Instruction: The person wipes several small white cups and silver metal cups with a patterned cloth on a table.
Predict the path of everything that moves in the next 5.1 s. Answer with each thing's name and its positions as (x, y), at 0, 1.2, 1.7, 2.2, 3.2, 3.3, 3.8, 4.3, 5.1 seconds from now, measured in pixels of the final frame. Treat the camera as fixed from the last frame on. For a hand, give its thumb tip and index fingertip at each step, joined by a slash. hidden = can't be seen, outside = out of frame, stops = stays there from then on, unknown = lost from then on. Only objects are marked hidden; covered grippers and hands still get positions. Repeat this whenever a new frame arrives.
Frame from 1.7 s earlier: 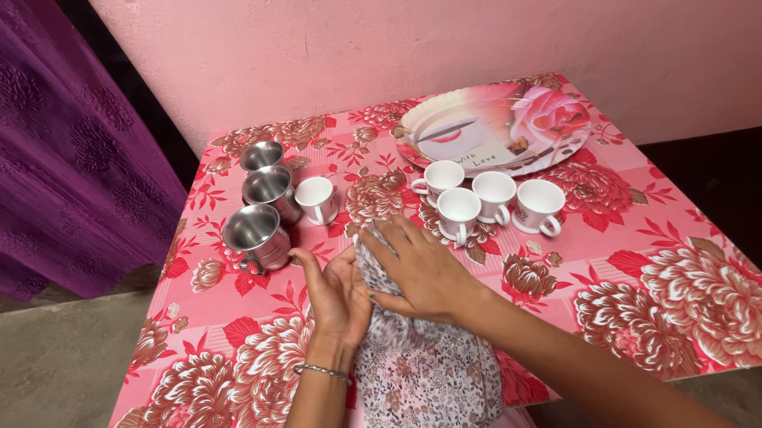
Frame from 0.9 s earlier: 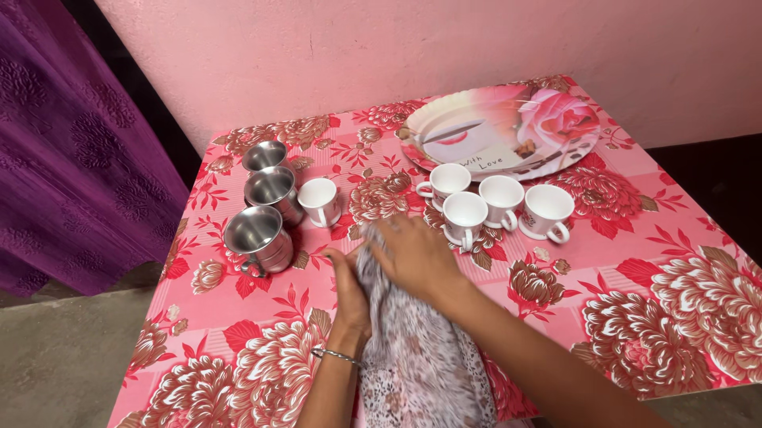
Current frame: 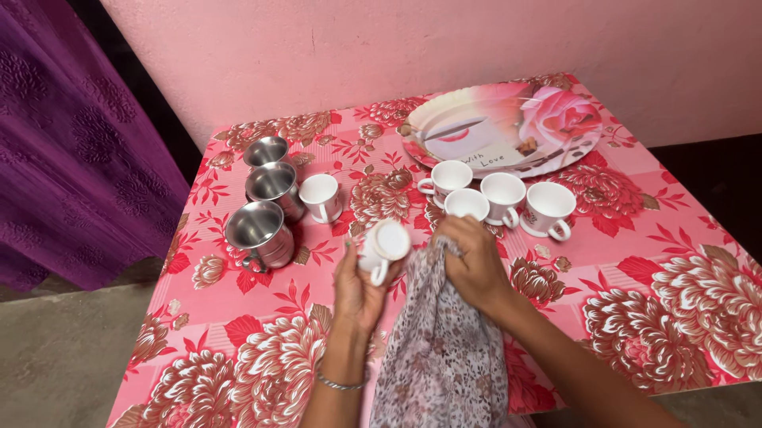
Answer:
floral patterned cloth: (438, 345) (455, 350) (452, 340) (454, 333) (518, 318) (515, 318) (451, 312) (437, 328) (434, 317)
small white cup: (383, 248) (394, 246) (388, 242) (385, 217) (390, 230) stops
left hand: (346, 243)/(372, 235) (359, 242)/(380, 236) (358, 242)/(381, 235) (388, 242)/(396, 233) (446, 386)/(395, 317) (445, 386)/(394, 315) (368, 231)/(375, 214) (407, 228)/(417, 224) (415, 201)/(419, 191)
right hand: (446, 251)/(438, 242) (434, 270)/(448, 253) (402, 275)/(408, 202) (438, 271)/(440, 234) (513, 216)/(499, 207) (511, 214)/(497, 202) (489, 258)/(473, 246) (462, 403)/(428, 364) (456, 315)/(498, 214)

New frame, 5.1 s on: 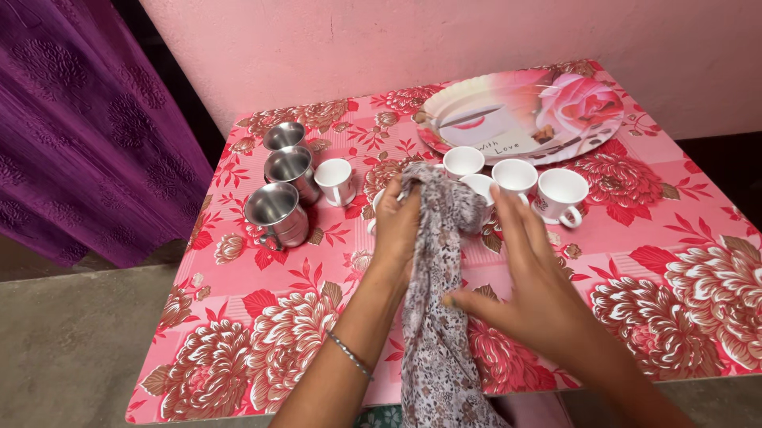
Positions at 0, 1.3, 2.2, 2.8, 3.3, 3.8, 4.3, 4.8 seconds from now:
floral patterned cloth: (438, 297) (451, 347) (458, 323) (458, 348) (448, 345) (450, 350) (445, 349) (440, 333)
small white cup: (379, 207) (379, 207) (401, 215) (406, 233) (408, 232) (406, 232) (406, 233) (411, 228)
left hand: (422, 184)/(426, 174) (457, 274)/(443, 219) (412, 238)/(391, 196) (415, 253)/(406, 211) (413, 250)/(413, 209) stops
right hand: (456, 292)/(500, 194) (425, 250)/(436, 195) (471, 269)/(450, 228) (428, 262)/(420, 248) (420, 266)/(407, 236) (430, 267)/(412, 248) (433, 272)/(416, 247) (427, 274)/(406, 242)

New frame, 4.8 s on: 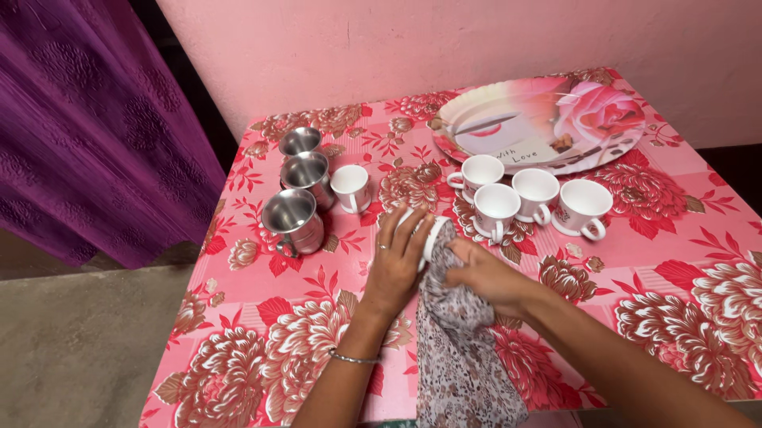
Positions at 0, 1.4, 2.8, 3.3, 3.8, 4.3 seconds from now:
floral patterned cloth: (458, 345) (446, 342) (437, 327) (459, 349) (467, 346) (468, 345)
small white cup: (433, 239) (435, 249) (430, 228) (425, 233) (421, 239) (416, 243)
left hand: (428, 257)/(431, 215) (426, 261)/(430, 225) (418, 248)/(424, 218) (430, 254)/(412, 213) (427, 252)/(410, 213) (425, 257)/(405, 211)
right hand: (445, 284)/(423, 251) (447, 288)/(434, 274) (448, 256)/(435, 243) (423, 247)/(420, 214) (441, 252)/(446, 252) (442, 235)/(431, 207)

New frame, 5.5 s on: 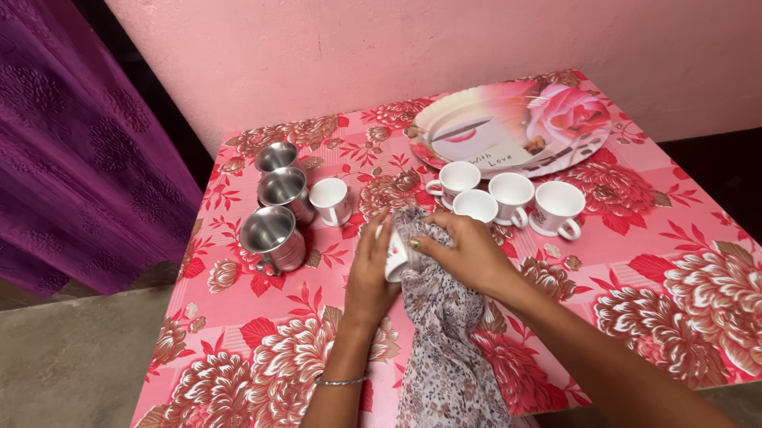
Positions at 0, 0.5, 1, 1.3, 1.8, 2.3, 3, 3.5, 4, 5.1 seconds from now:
floral patterned cloth: (446, 335) (454, 321) (450, 345) (449, 338) (456, 348) (456, 338) (452, 336) (447, 321) (449, 327) (469, 300)
small white cup: (396, 253) (400, 255) (396, 228) (409, 240) (431, 259) (430, 250) (422, 254) (418, 258) (405, 243) (415, 253)
left hand: (396, 269)/(390, 216) (415, 276)/(388, 235) (394, 246)/(396, 238) (408, 244)/(406, 248) (412, 231)/(424, 241) (399, 236)/(403, 222) (395, 237)/(416, 266) (409, 245)/(426, 259) (373, 227)/(398, 228) (396, 256)/(414, 251)
right hand: (418, 241)/(419, 227) (452, 231)/(450, 214) (433, 263)/(432, 235) (425, 266)/(433, 225) (434, 289)/(433, 239) (435, 283)/(449, 253) (425, 283)/(443, 257) (431, 267)/(441, 259) (445, 289)/(434, 269) (498, 197)/(494, 212)

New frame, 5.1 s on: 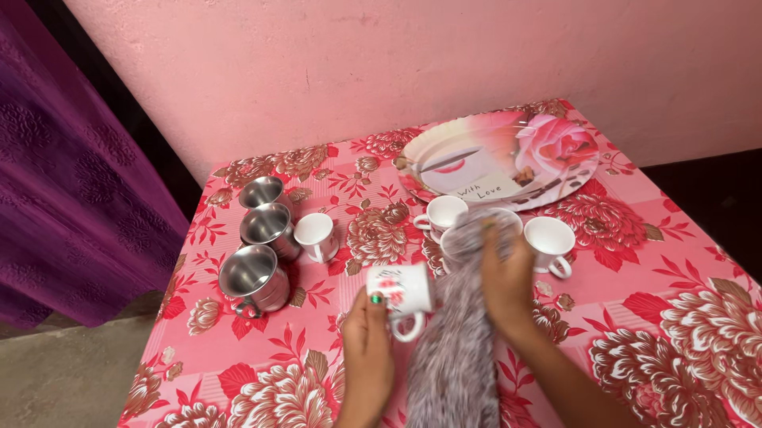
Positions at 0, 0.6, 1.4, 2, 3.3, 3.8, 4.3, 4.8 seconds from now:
floral patterned cloth: (458, 339) (465, 348) (459, 368) (463, 426) (454, 361) (450, 353) (457, 361) (457, 362)
small white cup: (400, 292) (383, 284) (381, 281) (390, 276) (388, 210) (403, 200) stops
left hand: (380, 296)/(400, 289) (345, 293)/(365, 286) (355, 294)/(372, 280) (354, 280)/(371, 270) (393, 234)/(396, 222) (395, 216)/(408, 195) (351, 234)/(340, 201) (387, 216)/(390, 196)
right hand: (487, 230)/(483, 245) (477, 270)/(488, 251) (457, 325)/(429, 292) (464, 398)/(429, 394) (445, 307)/(420, 335) (449, 296)/(426, 308) (436, 288)/(416, 307) (434, 288)/(420, 301)

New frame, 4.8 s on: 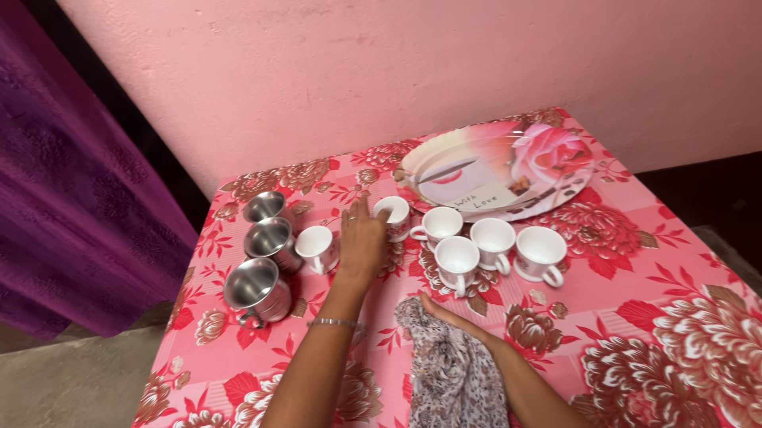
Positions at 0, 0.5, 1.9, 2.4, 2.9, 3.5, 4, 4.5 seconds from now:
floral patterned cloth: (455, 371) (449, 371) (445, 387) (451, 391) (457, 381) (464, 388) (448, 387) (431, 415)
small white cup: (393, 216) (409, 249) stops
small white cup: (317, 248) (317, 248) (317, 248) (317, 248) (309, 235) (371, 283) (387, 316) (375, 317)
left hand: (379, 227)/(382, 207) (402, 264)/(401, 257) (462, 292)/(453, 242) (465, 296)/(462, 275) (341, 240)/(321, 220) (361, 275)/(363, 278) (358, 301)/(384, 315) (342, 306)/(383, 314)
right hand: (429, 298)/(418, 310) (417, 298)/(399, 313) (423, 318)/(409, 322) (425, 319)/(412, 323) (416, 309)/(411, 323) (424, 309)/(412, 315) (445, 309)/(439, 264) (408, 350)/(392, 333)

